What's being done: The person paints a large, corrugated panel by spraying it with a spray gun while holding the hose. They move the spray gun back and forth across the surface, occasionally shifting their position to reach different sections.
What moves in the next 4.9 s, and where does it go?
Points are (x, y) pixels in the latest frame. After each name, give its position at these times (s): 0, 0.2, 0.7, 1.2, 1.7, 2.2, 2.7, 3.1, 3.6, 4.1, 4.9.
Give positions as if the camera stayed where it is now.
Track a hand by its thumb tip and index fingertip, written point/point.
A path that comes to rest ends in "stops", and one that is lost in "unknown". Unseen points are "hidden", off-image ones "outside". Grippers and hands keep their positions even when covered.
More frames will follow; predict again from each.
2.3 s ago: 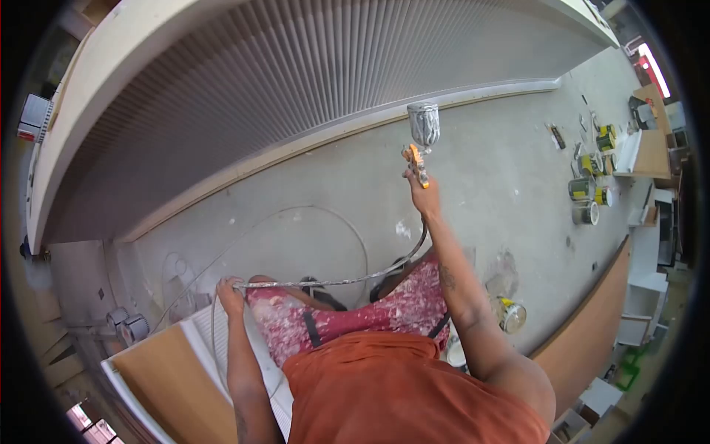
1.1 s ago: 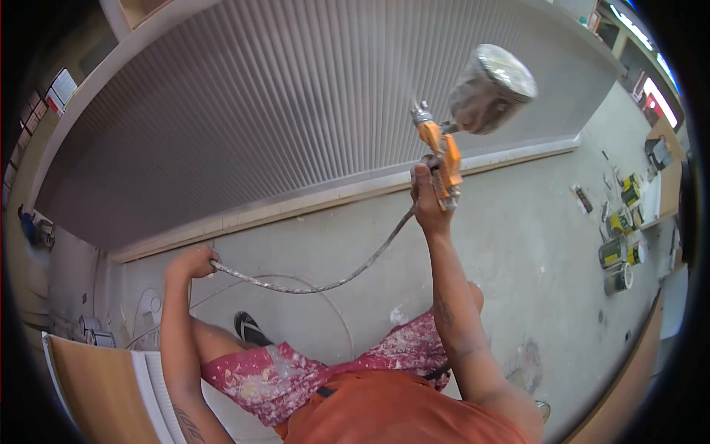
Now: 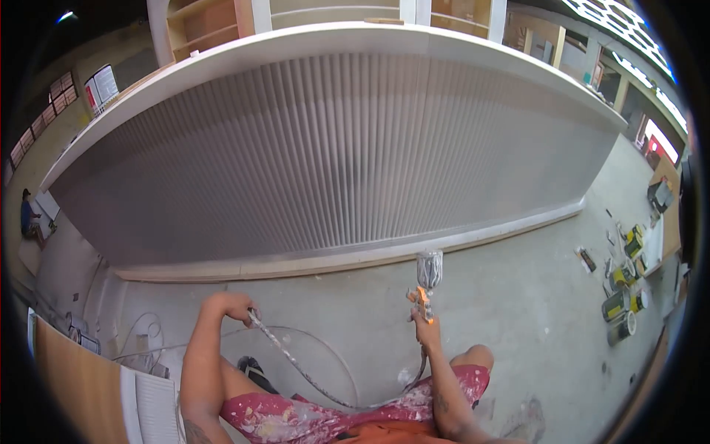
orange spray gun with metal cup: (424, 295) (421, 288) (464, 246) (420, 267) (427, 260) (417, 256) (394, 275) (409, 223) (384, 266) (413, 229) (391, 229)
paint-splattered air hose: (338, 403) (339, 396) (349, 347) (339, 397) (331, 375) (329, 378) (333, 407) (325, 359) (322, 400) (312, 335) (317, 359)
left hand: (249, 326)/(257, 316) (247, 330)/(253, 323) (242, 326)/(247, 318) (246, 331)/(253, 322) (240, 331)/(245, 323) (237, 335)/(243, 327) (237, 338)/(244, 329) (235, 336)/(241, 328) stops
right hand: (414, 306)/(413, 316) (411, 303)/(413, 315) (444, 264)/(444, 268) (409, 288)/(412, 296) (408, 282)/(412, 286) (398, 276)/(402, 280) (386, 290)/(390, 294) (387, 248)/(389, 250) (377, 281)/(380, 278) (383, 246)/(386, 246) (371, 253)/(374, 258)

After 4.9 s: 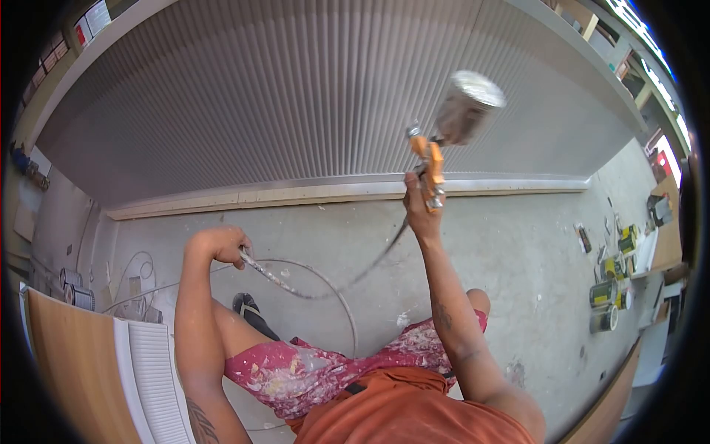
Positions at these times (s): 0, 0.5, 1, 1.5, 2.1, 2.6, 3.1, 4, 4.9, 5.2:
orange spray gun with metal cup: (432, 152) (398, 190) (442, 147) (391, 192) (403, 158) (396, 158) (389, 173) (382, 172) (371, 178) (373, 167)
paint-splattered air hose: (333, 293) (335, 343) (326, 269) (339, 358) (330, 294) (332, 320) (333, 324) (333, 324) (333, 337) (333, 329)
right hand: (407, 176)/(409, 182) (391, 209)/(393, 208) (407, 169)/(409, 176) (384, 218)/(386, 220) (385, 182)/(391, 178) (381, 184)/(384, 185) (377, 196)/(381, 196) (372, 196)/(375, 190) (363, 200)/(367, 195) (362, 196)/(367, 193)

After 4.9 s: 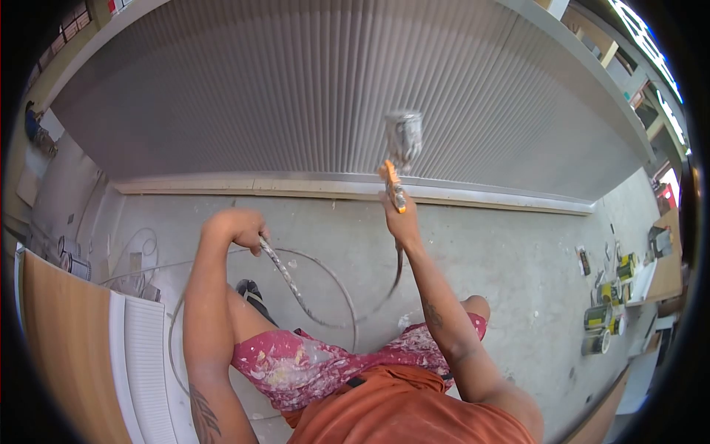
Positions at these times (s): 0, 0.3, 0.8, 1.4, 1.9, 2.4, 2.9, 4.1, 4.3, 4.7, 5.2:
orange spray gun with metal cup: (393, 174) (396, 164) (402, 158) (432, 123) (374, 188) (410, 128) (370, 160) (404, 116) (376, 146) (365, 150) (359, 166)
paint-splattered air hose: (338, 326) (339, 318) (339, 303) (325, 251) (336, 348) (318, 239) (333, 325) (312, 237) (325, 287) (322, 302) (324, 302)
right hand: (383, 194)/(387, 191) (383, 191)/(387, 188) (388, 181)/(391, 178) (399, 146)/(402, 150) (366, 210)/(370, 210) (385, 150)/(391, 150) (362, 183)/(368, 184) (375, 138)/(380, 140) (360, 171)/(365, 167) (351, 174)/(358, 173) (349, 189)/(353, 185)

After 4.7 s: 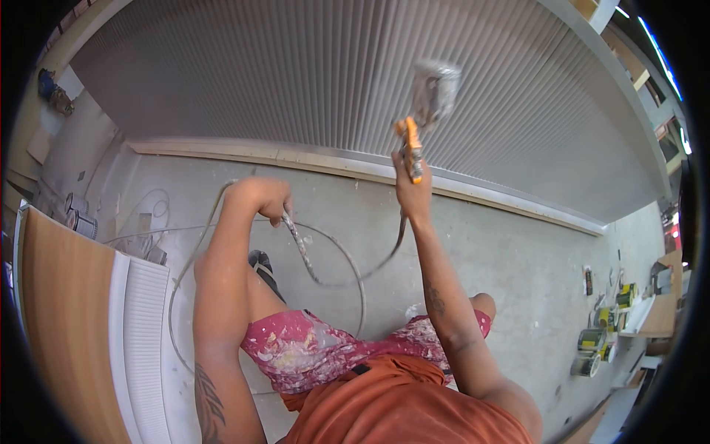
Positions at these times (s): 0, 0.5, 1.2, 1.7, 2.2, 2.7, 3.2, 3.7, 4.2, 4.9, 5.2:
orange spray gun with metal cup: (410, 133) (401, 148) (414, 258) (452, 238) (542, 182) (497, 197) (527, 194) (506, 180) (490, 195) (499, 199) (560, 164)
paint-splattered air hose: (346, 283) (348, 283) (331, 316) (375, 334) (396, 262) (393, 318) (396, 259) (383, 309) (396, 340) (398, 339) (403, 275)
left hand: (273, 228)/(286, 220) (272, 225)/(283, 214) (294, 232)/(298, 226) (321, 240)/(324, 236) (313, 238)/(318, 233) (320, 248)/(327, 241) (312, 241)/(322, 236) (321, 251)/(329, 244) (326, 255)/(340, 248) (336, 258)/(346, 249) (330, 250)/(337, 240)
right hand: (394, 156)/(400, 156) (388, 171)/(392, 167) (405, 273)/(403, 272) (446, 250)/(446, 251) (526, 189)/(525, 179) (490, 210)/(489, 210) (510, 198)/(506, 199) (491, 196)/(489, 192) (482, 211)/(483, 208) (491, 211)/(492, 204) (539, 170)/(535, 167)

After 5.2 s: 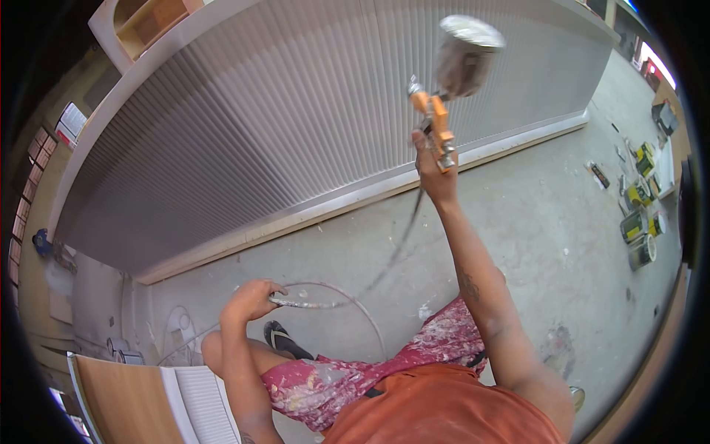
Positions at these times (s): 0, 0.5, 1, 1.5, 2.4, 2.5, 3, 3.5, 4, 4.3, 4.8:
orange spray gun with metal cup: (436, 111) (434, 142) (431, 216) (462, 173) (452, 205) (454, 205) (412, 218) (378, 229) (362, 193) (358, 145) (363, 172)
paint-splattered air hose: (357, 297) (371, 318) (365, 343) (361, 307) (376, 328) (378, 343) (379, 356) (353, 362) (325, 352) (313, 304) (334, 359)
left hand: (279, 305)/(283, 294) (280, 307)/(284, 294) (238, 311)/(237, 299) (252, 342)/(250, 335) (282, 382)/(277, 376) (282, 381)/(277, 375) (285, 370)/(283, 367) (279, 365)/(276, 361) (229, 352)/(227, 351) (227, 337)/(224, 337) (227, 342)/(225, 341)
right hand: (412, 135)/(413, 133) (424, 162)/(428, 170) (426, 232)/(427, 236) (448, 188)/(446, 180) (440, 217)/(437, 215) (445, 219)/(441, 214) (407, 237)/(409, 239) (365, 250)/(367, 244) (345, 218)/(352, 228) (333, 169)/(341, 171) (351, 200)/(359, 205)

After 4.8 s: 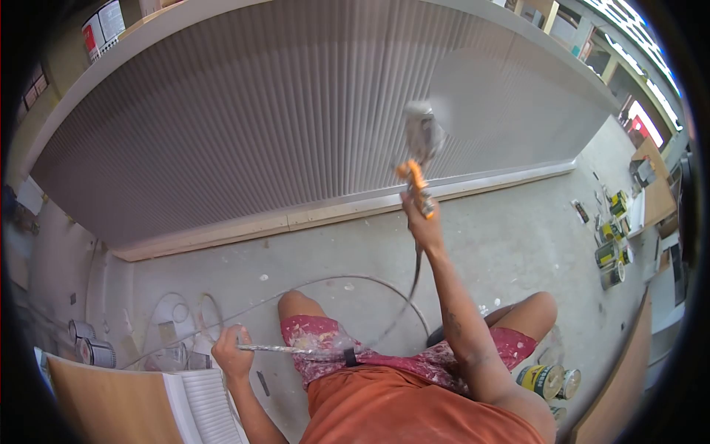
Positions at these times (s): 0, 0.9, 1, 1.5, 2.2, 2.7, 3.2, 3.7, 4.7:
orange spray gun with metal cup: (416, 174) (463, 161) (464, 164) (395, 196) (385, 213) (397, 191) (417, 160) (372, 223) (383, 164)
paint-splattered air hose: (361, 350) (353, 310) (355, 303) (353, 367) (361, 367) (339, 347) (329, 320) (350, 372) (332, 336)
left hand: (243, 331)/(240, 329) (253, 324)/(250, 324) (251, 323)/(248, 324) (238, 332)/(235, 332) (234, 332)/(232, 332) stops
right hand: (403, 197)/(406, 203) (436, 174)/(436, 180) (437, 177)/(437, 183) (385, 221)/(392, 221) (377, 230)/(382, 228) (384, 211)/(387, 205) (388, 187)/(395, 193) (368, 242)/(373, 239) (367, 191)/(372, 191)

